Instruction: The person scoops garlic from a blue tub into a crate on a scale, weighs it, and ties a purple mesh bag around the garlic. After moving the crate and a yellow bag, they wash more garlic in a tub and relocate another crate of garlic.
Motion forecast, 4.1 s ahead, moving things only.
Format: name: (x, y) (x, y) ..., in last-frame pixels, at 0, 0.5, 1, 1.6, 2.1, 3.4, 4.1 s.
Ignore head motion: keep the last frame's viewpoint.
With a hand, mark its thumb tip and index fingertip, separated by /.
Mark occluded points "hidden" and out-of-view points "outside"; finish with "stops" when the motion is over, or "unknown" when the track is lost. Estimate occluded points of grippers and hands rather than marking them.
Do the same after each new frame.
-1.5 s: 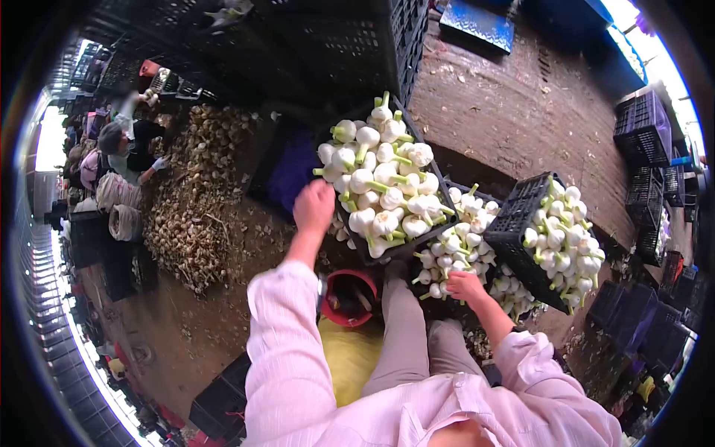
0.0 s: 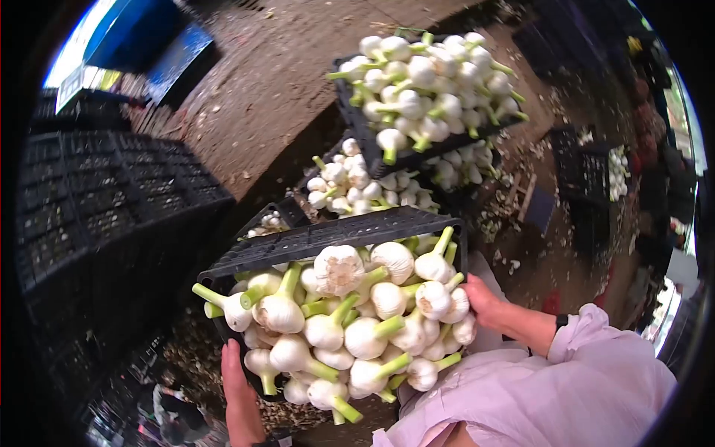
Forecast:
black crate heaped with garlic: (341, 313) (529, 270) (557, 267) (523, 266) (496, 234) (482, 231) (482, 231)
left hand: (231, 339)/(238, 330) (453, 258)/(439, 260) (504, 285)/(494, 284) (477, 303)/(473, 301) (453, 279)/(456, 277) (433, 380)/(432, 382) (375, 358)/(373, 357)
right hand: (450, 289)/(443, 277) (573, 274)/(568, 268) (589, 259)/(584, 254) (555, 227)/(550, 225) (521, 199)/(516, 198) (549, 247)/(546, 242) (441, 312)/(437, 306)

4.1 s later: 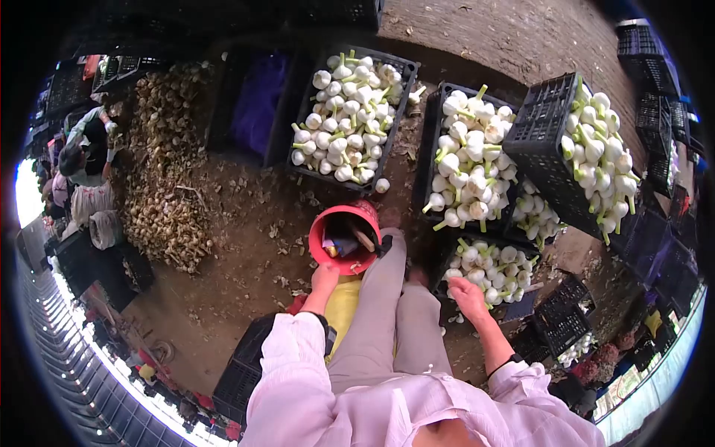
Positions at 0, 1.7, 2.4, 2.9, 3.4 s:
left hand: (337, 268)/(332, 265) (321, 172)/(329, 176) (320, 169)/(330, 175) (315, 168)/(326, 162) (315, 171)/(327, 167)
right hand: (456, 289)/(453, 280) (361, 44)/(360, 42) (437, 46)/(436, 37) (360, 57)/(369, 59) (356, 91)/(348, 85)

